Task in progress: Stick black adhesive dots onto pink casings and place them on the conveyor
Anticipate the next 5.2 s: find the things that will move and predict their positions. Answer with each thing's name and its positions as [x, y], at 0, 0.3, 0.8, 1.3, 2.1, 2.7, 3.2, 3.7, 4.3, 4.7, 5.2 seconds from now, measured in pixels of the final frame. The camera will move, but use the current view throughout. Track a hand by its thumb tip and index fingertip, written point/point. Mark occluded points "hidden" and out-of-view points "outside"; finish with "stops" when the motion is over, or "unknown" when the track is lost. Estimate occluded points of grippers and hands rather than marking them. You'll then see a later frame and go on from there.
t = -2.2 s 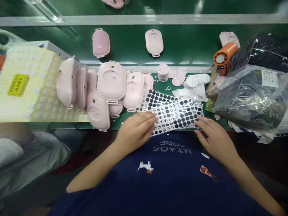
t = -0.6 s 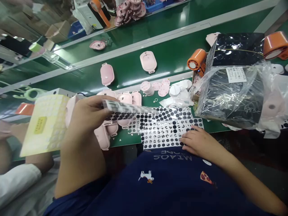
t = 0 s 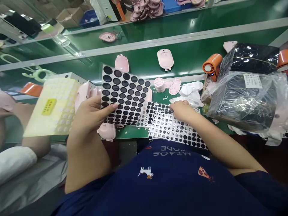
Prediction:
white sheet of large black dots: [125, 98] [129, 98] [166, 104] [76, 80] hidden hidden hidden [57, 102] stops
white sheet of large black dots: [163, 114] [167, 97] [179, 100] outside hidden hidden hidden hidden [61, 117] stops
long white sheet of black dots: hidden hidden hidden [170, 120] [170, 120] [170, 120] [170, 120] [170, 120] [175, 107] [165, 101] [167, 127]
mostly empty dot backing sheet: hidden hidden hidden hidden hidden hidden hidden [203, 117] [203, 117] [184, 127] [215, 129]
left hand: [121, 104]/[116, 101] [119, 99]/[118, 96] [158, 106]/[162, 94] [49, 80]/[34, 68] unknown
right hand: [176, 111]/[172, 112] [184, 96]/[179, 98] [191, 104]/[190, 103] [192, 109]/[195, 100] [182, 117]/[183, 110] [175, 133]/[173, 120] [179, 136]/[175, 122] [188, 134]/[182, 127] [191, 135]/[184, 131] [201, 138]/[192, 131] [232, 146]/[221, 125]

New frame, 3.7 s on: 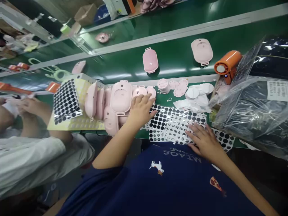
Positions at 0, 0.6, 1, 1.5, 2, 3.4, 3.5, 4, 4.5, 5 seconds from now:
long white sheet of black dots: [175, 122] [176, 112] [165, 107] [168, 131] [172, 129] stops
mostly empty dot backing sheet: [205, 134] [205, 134] [179, 142] [207, 166] hidden hidden hidden hidden hidden hidden
pink plastic casing: hidden hidden hidden hidden hidden [180, 19] [158, 74] [162, 110] [164, 112] [172, 117]
left hand: [154, 110]/[155, 101] [148, 106]/[148, 107] [140, 100]/[146, 97] [156, 121]/[162, 119] [133, 109]/[137, 100] [184, 22]/[185, 22] [165, 62]/[164, 59] [156, 109]/[163, 106] [160, 115]/[161, 105] [167, 124]/[167, 111]
right hand: [189, 140]/[184, 133] [192, 143]/[185, 138] [202, 150]/[192, 140] [234, 175]/[221, 150] [169, 138]/[164, 123] unknown

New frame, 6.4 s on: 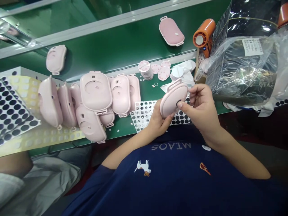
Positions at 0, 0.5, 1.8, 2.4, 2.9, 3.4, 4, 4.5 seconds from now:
pink plastic casing: [174, 100] [142, 101] [147, 106] [151, 105] [147, 105] [154, 104] [155, 107] [156, 111]
black adhesive dot: [179, 104] [139, 93] [141, 94] [145, 92] [139, 91] [149, 90] [153, 95] [155, 99]
round pink patterned sticker: hidden hidden hidden hidden [156, 68] [148, 107] [150, 113] [153, 117]
left hand: [173, 116]/[166, 98] [141, 106]/[136, 94] [141, 108]/[139, 94] [143, 106]/[141, 93] [136, 101]/[139, 91] [149, 108]/[144, 91] [151, 113]/[145, 98] [153, 116]/[148, 101]
right hand: [176, 103]/[185, 94] [166, 121]/[166, 102] [163, 76]/[162, 77] [163, 80]/[162, 80] [157, 79]/[156, 79] [156, 127]/[151, 111] [163, 122]/[155, 117] [168, 127]/[155, 121]

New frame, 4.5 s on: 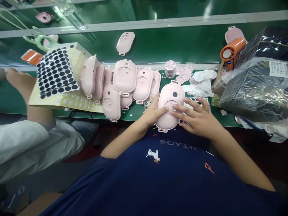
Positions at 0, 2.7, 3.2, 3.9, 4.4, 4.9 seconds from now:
pink plastic casing: [170, 106] hidden [179, 42] stops
pink plastic casing: [126, 43] outside [165, 98] [163, 98] [174, 104] [174, 105]
round pink patterned sticker: [171, 108] hidden hidden [176, 37] stops
round pink patterned sticker: hidden hidden hidden [181, 76] [175, 107] [173, 107]
left hand: [170, 108]/[167, 95] outside [163, 102]/[160, 96] [160, 102]/[160, 90] [173, 105]/[174, 96] [173, 107]/[170, 97]
right hand: [178, 123]/[170, 113] [192, 113]/[189, 112] [187, 92]/[183, 89] [184, 79]/[182, 79] [189, 119]/[174, 110] [181, 118]/[174, 114]

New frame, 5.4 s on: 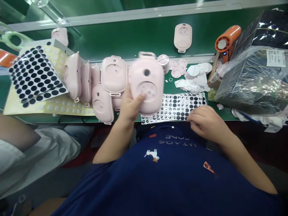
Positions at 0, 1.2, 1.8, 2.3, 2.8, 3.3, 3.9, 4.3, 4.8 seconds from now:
pink plastic casing: [146, 85] [175, 88] [151, 38] [152, 28] [204, 16] stops
round pink patterned sticker: [147, 92] [175, 103] [151, 32] [156, 33] [160, 33] [160, 33] [160, 33] [160, 33] hidden
black adhesive dot: hidden [186, 98] [189, 108] [192, 107] [190, 107] [177, 109] hidden hidden hidden
left hand: [147, 93]/[142, 81] [172, 102]/[165, 90] [149, 34]/[147, 36] [168, 19]/[166, 10] [172, 105]/[174, 98] [171, 116]/[173, 103] [170, 115]/[173, 104] [166, 108]/[168, 100] [240, 116]/[257, 93]
right hand: [189, 119]/[186, 121] [186, 99]/[190, 100] [189, 109]/[189, 110] [194, 106]/[193, 106] [190, 107]/[190, 107] [179, 110]/[178, 111] [178, 109]/[177, 110] [248, 119]/[240, 117] [278, 48]/[263, 52]

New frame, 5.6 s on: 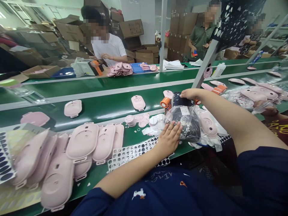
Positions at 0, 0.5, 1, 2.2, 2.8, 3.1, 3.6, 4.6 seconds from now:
glossy black sticker sheet: [182, 99] [178, 82] [148, 119] [126, 146] [124, 163] [124, 165] [127, 160] [126, 144]
left hand: [179, 140]/[182, 127] [179, 143]/[180, 125] [146, 125]/[148, 119] [118, 140]/[121, 139] [132, 150]/[134, 154] [133, 155]/[137, 151] [136, 154]/[136, 154] [126, 146]/[124, 142]
right hand: [179, 97]/[182, 100] [178, 72]/[178, 72] [160, 114]/[160, 113] [149, 140]/[148, 139] [135, 156]/[141, 162] [135, 156]/[139, 159] [139, 157]/[146, 163] [144, 144]/[154, 121]

